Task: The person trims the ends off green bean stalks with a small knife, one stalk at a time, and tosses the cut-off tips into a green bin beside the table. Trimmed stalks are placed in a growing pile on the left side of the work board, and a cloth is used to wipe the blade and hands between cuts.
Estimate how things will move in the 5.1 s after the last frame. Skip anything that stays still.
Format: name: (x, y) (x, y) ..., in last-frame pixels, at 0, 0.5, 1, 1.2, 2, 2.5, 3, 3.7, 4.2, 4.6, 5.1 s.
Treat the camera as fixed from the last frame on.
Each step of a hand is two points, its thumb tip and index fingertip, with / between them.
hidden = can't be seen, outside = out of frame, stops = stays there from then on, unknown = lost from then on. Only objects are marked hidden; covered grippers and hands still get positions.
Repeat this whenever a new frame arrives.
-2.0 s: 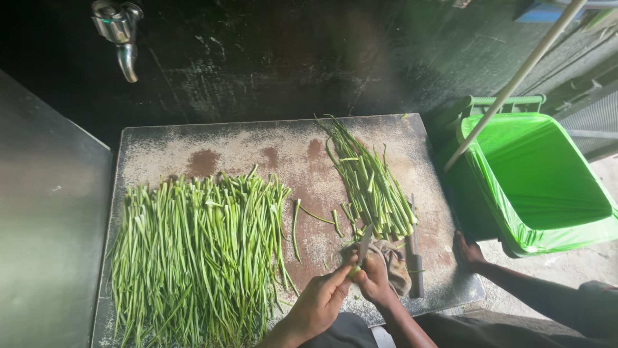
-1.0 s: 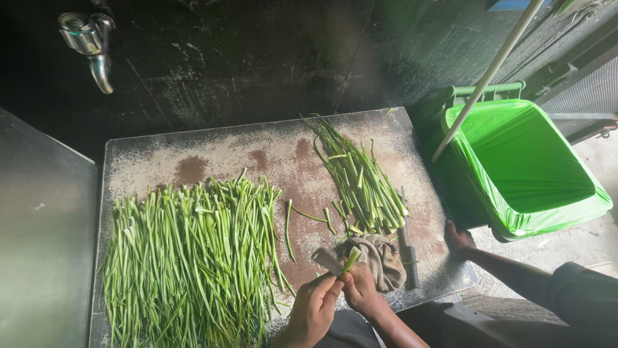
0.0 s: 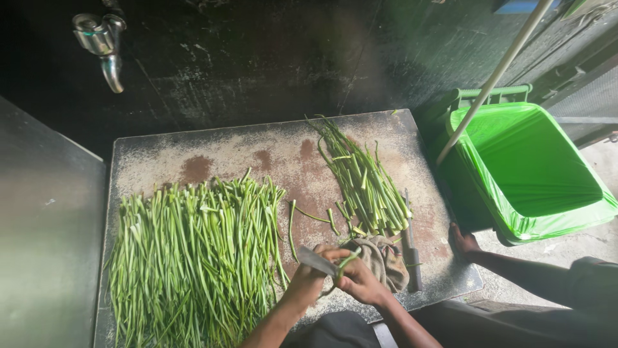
small knife with a shiny blade: (318, 262) (303, 281) (268, 301) (283, 306) (367, 277) (437, 255) (486, 248) hidden hidden hidden hidden
slender green stalk: (346, 263) (326, 296) (280, 265) (275, 255) hidden hidden hidden hidden hidden hidden hidden
green stalk with a pale end: (292, 230) (292, 230) (292, 230) (292, 230) (371, 229) (424, 229) (507, 239) (487, 244) (469, 243) (465, 246) (466, 235)
left hand: (340, 263)/(348, 259) (318, 236)/(323, 244) (270, 198)/(276, 195) (277, 195)/(272, 181) (317, 235)/(319, 215) (397, 226)/(403, 225) (474, 261)/(472, 236) (456, 272)/(454, 238) (434, 280)/(429, 245) (431, 278)/(432, 249) (430, 270)/(432, 240)
right hand: (343, 281)/(344, 284) (328, 292)/(335, 298) (296, 323)/(312, 307) (310, 316)/(320, 311) (374, 304)/(374, 310) (436, 278)/(431, 284) (492, 250)/(480, 236) (448, 259)/(421, 251) (450, 252)/(423, 255) (435, 252)/(427, 254) (441, 251)/(427, 251)

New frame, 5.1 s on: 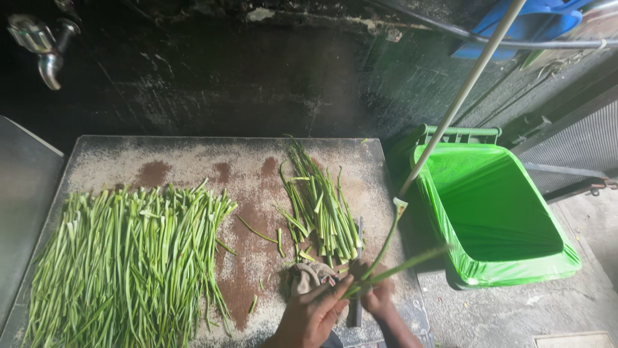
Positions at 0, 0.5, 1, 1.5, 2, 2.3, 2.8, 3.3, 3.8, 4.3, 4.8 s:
small knife with a shiny blade: hidden hidden hidden hidden (331, 273) (296, 304) (324, 288) (345, 277) hidden hidden hidden
green stalk with a pale end: (369, 273) (364, 272) (360, 274) (353, 268) (335, 287) (308, 277) (312, 271) (290, 250) (338, 262) (349, 278) (344, 267)
left hand: (345, 306)/(349, 274) (343, 309)/(346, 274) (342, 306)/(343, 269) (340, 297)/(340, 265) (310, 288)/(320, 273) (306, 225)/(313, 228) (299, 215)/(302, 218) (283, 209)/(284, 201) (330, 281)/(331, 241) (345, 295)/(347, 251) (338, 294)/(336, 253)
right hand: (367, 287)/(359, 286) (356, 294)/(344, 289) (361, 282)/(345, 284) (352, 283)/(336, 277) (354, 275)/(331, 283) (312, 313)/(319, 333) (357, 328)/outside (359, 302)/(353, 316) (344, 275)/(342, 258) (345, 282)/(352, 260) (346, 284)/(338, 278)

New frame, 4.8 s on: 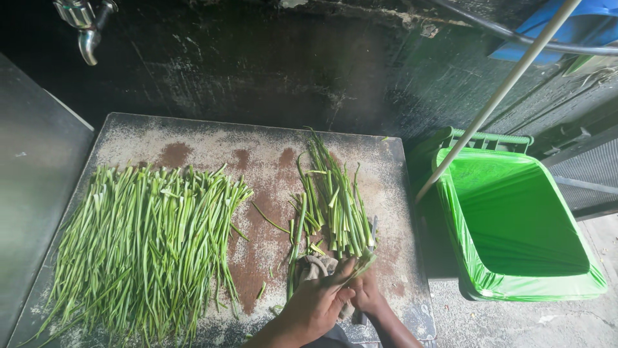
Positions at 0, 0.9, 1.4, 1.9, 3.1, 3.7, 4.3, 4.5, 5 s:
small knife with a shiny blade: hidden hidden hidden hidden (374, 246) (327, 247) (240, 302) (292, 265) (346, 246)
green stalk with a pale end: (360, 268) (362, 261) (362, 266) (365, 261) (355, 269) (331, 295) (254, 254) (252, 257) (257, 284)
left hand: (351, 294)/(352, 252) (350, 290)/(350, 253) (348, 289)/(352, 260) (350, 289)/(351, 253) (344, 288)/(346, 262) (305, 236)/(326, 241) (258, 205)/(261, 207) (255, 202)/(255, 198) (262, 204)/(254, 206)
right hand: (357, 283)/(349, 277) (372, 269)/(350, 268) (358, 281)/(341, 279) (362, 276)/(349, 276) (372, 272)/(340, 267) (337, 262)/(332, 302) (273, 323)/(287, 315) (308, 288)/(308, 284) (352, 279)/(345, 290)

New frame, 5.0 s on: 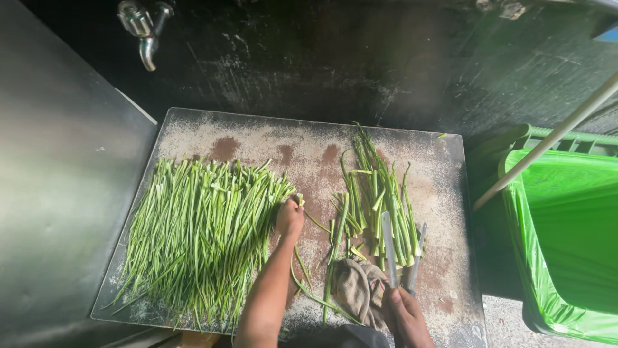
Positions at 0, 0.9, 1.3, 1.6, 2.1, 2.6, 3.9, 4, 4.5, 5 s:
small knife with a shiny blade: (390, 253) (417, 258) (433, 260) hidden hidden hidden (362, 256) (344, 257) (271, 300) (253, 303)
green stalk with a pale end: (297, 280) (407, 280) (411, 286) (410, 297) (408, 290) (399, 285) (369, 267) (349, 284) (297, 285) (287, 265)
left hand: (305, 201)/(297, 202) (391, 296)/(404, 264) (396, 311)/(402, 280) (396, 315)/(405, 286) (398, 310)/(400, 307) (383, 306)/(388, 274) (349, 295)/(357, 279) (328, 275)/(341, 260) (298, 243)/(307, 243) (293, 211)/(299, 214)
right hand: (396, 290)/(387, 299) (404, 288)/(398, 276) (414, 277)/(403, 284) (405, 302)/(390, 288) (408, 288)/(393, 294) (392, 289)/(380, 285) (371, 280)/(355, 282) (359, 280)/(349, 289) (304, 307)/(316, 314) (279, 315)/(293, 324)

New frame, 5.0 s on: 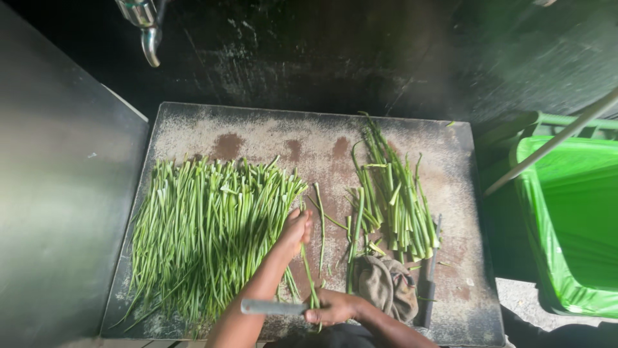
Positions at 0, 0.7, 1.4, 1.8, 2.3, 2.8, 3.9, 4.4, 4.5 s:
small knife with a shiny blade: (277, 308) (272, 296) (394, 298) (411, 279) (401, 279) (420, 279) (442, 250) (437, 253) (423, 262)
green stalk with a pale end: (307, 266) (301, 255) (289, 260) hidden hidden hidden hidden hidden hidden
long thick green stalk: (354, 240) (354, 240) (354, 240) (354, 240) (354, 240) (354, 240) (460, 285) (455, 284) (452, 278)
thin green stalk strip: (322, 227) (322, 227) (322, 227) (319, 214) (303, 215) hidden hidden hidden hidden
short curved green stalk: (329, 217) (329, 217) (329, 217) (310, 211) hidden hidden hidden hidden hidden
left hand: (307, 209)/(313, 212) (309, 198)/(292, 179) (300, 249)/(308, 221) (334, 256)/(333, 230) (302, 286)/(312, 237) (306, 237)/(302, 205) (432, 290)/(445, 268) (432, 302)/(432, 275) (426, 300)/(424, 284)
right hand: (307, 319)/(318, 325) (300, 325)/(312, 303) (409, 335)/(403, 291) (430, 321)/(401, 291) (416, 318)/(404, 291) (430, 315)/(409, 295) (439, 284)/(426, 265) (443, 261)/(415, 267) (430, 273)/(413, 273)

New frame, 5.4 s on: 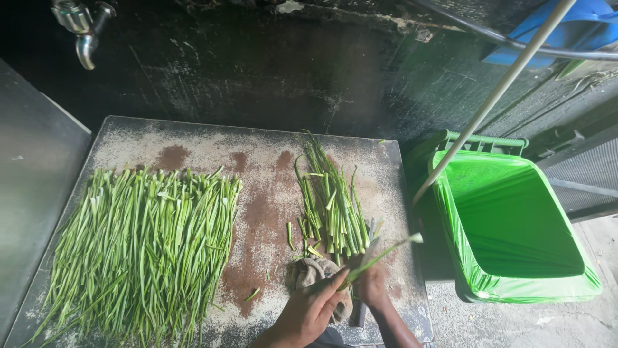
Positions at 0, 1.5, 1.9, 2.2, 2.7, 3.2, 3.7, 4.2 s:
small knife with a shiny blade: (370, 251) (323, 267) (324, 254) (273, 290) (215, 344) (285, 302) (327, 283) (372, 284)
long thick green stalk: (372, 262) (352, 258) (331, 269) (295, 284) (256, 287) (236, 274) hidden hidden
left hand: (341, 298)/(343, 269) (332, 287)/(333, 283) (316, 287)/(319, 276) (293, 227)/(306, 232) (263, 227)/(265, 229) (257, 206)/(240, 184) (238, 259)/(244, 218) (316, 303)/(304, 244)
right hand: (368, 264)/(350, 271) (342, 277)/(332, 278) (337, 269)/(323, 281) (297, 304)/(306, 322) outside (299, 336)/(302, 335) (333, 316)/(326, 328) (375, 314)/(358, 325)

